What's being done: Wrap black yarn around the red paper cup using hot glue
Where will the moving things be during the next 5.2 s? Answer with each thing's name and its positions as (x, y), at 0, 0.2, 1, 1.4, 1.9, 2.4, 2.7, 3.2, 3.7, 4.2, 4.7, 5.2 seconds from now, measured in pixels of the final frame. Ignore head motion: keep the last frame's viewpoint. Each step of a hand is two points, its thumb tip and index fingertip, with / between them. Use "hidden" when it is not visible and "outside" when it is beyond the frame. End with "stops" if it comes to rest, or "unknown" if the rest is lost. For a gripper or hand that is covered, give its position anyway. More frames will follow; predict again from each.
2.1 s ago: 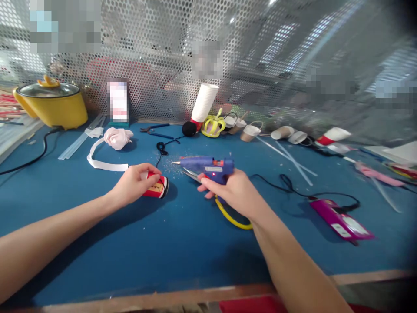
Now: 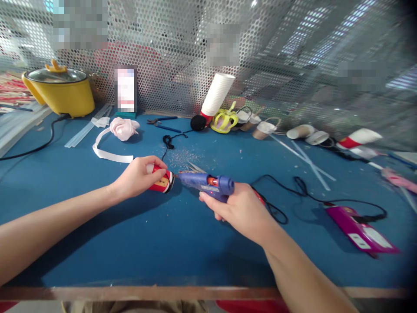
right hand: (202, 194)/(204, 200) (202, 192)/(203, 199) (201, 193)/(202, 199) (201, 196)/(209, 206) (201, 200)/(211, 212) (203, 193)/(203, 199) (200, 190)/(203, 198) (200, 190)/(206, 201) (200, 190)/(206, 200) (202, 192)/(204, 198) (201, 191)/(201, 195) (200, 190)/(205, 201)

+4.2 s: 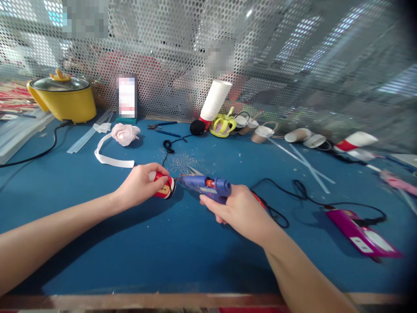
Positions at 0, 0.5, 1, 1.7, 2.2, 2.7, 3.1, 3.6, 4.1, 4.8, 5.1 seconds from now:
red paper cup: (162, 187) (163, 187) (163, 187) (163, 186) (163, 182) (157, 169) (166, 178) (164, 181) (164, 186) stops
blue hot glue gun: (207, 185) (206, 184) (204, 183) (210, 192) (222, 175) (216, 154) (224, 160) stops
black yarn: (168, 147) (168, 147) (168, 147) (168, 147) (168, 147) (168, 147) (168, 147) (184, 152) (182, 154) (179, 155) (178, 154)
left hand: (168, 178)/(167, 178) (168, 178)/(168, 178) (167, 178)/(167, 178) (167, 177)/(168, 178) (167, 172)/(167, 173) (163, 161)/(163, 160) (169, 176)/(174, 172) (172, 173)/(172, 166) (174, 176)/(172, 171) (174, 182)/(176, 175) (173, 181)/(175, 174)
right hand: (202, 197)/(205, 203) (201, 195)/(202, 200) (200, 195)/(206, 205) (204, 202)/(211, 213) (211, 184)/(218, 191) (215, 152)/(221, 163) (183, 145)/(173, 166) (190, 146)/(187, 154) (189, 147)/(187, 154) (180, 156)/(181, 165) (177, 159)/(178, 169)

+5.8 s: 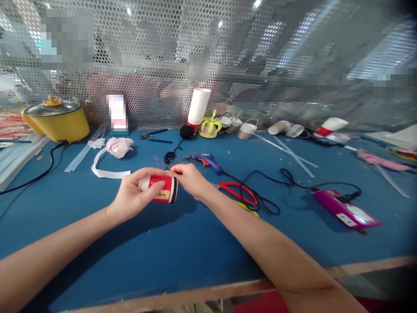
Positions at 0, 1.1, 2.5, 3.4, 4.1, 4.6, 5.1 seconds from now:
red paper cup: (160, 189) (148, 188) stops
blue hot glue gun: (204, 160) (204, 160) (205, 156) (202, 145) (204, 146) (201, 150) (201, 151)
translucent glue stick: hidden hidden hidden (144, 118) (181, 164) (223, 210) (222, 206)
left hand: (164, 182)/(166, 176) (156, 173)/(146, 167) unknown
right hand: (163, 170)/(168, 179) (184, 164)/(189, 173) (210, 164)/(213, 166) (199, 160)/(201, 151) (201, 159)/(202, 153) (200, 163)/(195, 152) (200, 165)/(195, 153)

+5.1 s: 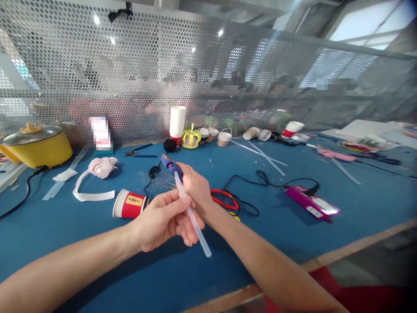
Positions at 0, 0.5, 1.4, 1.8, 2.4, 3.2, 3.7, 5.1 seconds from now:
red paper cup: (130, 205) (130, 205) (130, 205) (130, 205) (130, 205) (130, 205) (130, 205) (144, 207)
blue hot glue gun: (171, 166) (170, 168) (165, 171) (162, 172) (165, 167) (168, 168) (180, 163) (171, 166)
translucent glue stick: (193, 215) (192, 207) (201, 208) (221, 182) (208, 161) (211, 165) (236, 167) (218, 164)
left hand: (190, 194)/(193, 206) (187, 187)/(190, 197) (182, 183)/(190, 189) (188, 188)/(192, 203) (186, 186)/(185, 183) (187, 189)/(186, 190) (132, 188)/(113, 197) (152, 199)/(150, 203)

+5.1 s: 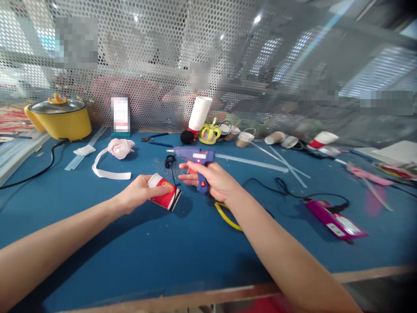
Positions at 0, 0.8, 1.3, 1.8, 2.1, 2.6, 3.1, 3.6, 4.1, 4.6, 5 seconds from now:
red paper cup: (164, 193) (163, 201) (157, 186) stops
blue hot glue gun: (195, 157) (167, 145) (204, 179) (196, 189) (196, 192) (196, 190) (198, 187) (198, 187) (197, 190) (197, 192) (196, 194)
black yarn: (171, 163) (162, 169) (165, 160) stops
translucent glue stick: (251, 163) (209, 135) (290, 190) (277, 191) (278, 199) (277, 198) (278, 192) (278, 190) (279, 195) stops
left hand: (173, 187)/(169, 191) (172, 186)/(165, 196) (160, 172)/(151, 186) stops
right hand: (185, 165)/(182, 164) (161, 154)/(160, 151) (194, 189)/(201, 199) (190, 198)/(207, 213) (190, 201)/(203, 215) (190, 200)/(204, 215) (192, 197)/(208, 213) (191, 197)/(205, 212) (191, 198)/(204, 215) (191, 201)/(209, 217) (191, 202)/(202, 215)

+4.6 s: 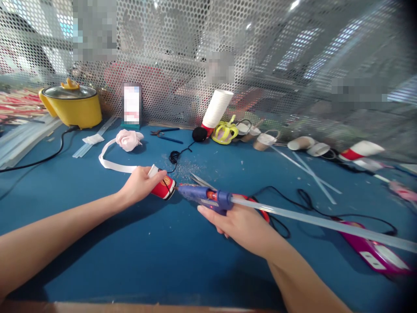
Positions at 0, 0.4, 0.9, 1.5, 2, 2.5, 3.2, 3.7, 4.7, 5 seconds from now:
blue hot glue gun: (207, 197) (207, 198) (208, 190) (209, 189) (209, 191) (208, 190) (207, 188) (208, 191) (208, 190) (205, 186)
translucent glue stick: (319, 222) (321, 218) (313, 206) (312, 204) (314, 205) (316, 209) (305, 200) (317, 210) (313, 206) (302, 199)
right hand: (199, 206)/(220, 227) (199, 207)/(211, 223) (201, 200)/(206, 211) (200, 200)/(210, 215) (201, 201)/(206, 213) (200, 202)/(204, 213) (199, 198)/(204, 210) (200, 202)/(209, 216) (200, 200)/(206, 212) (198, 197)/(204, 209)

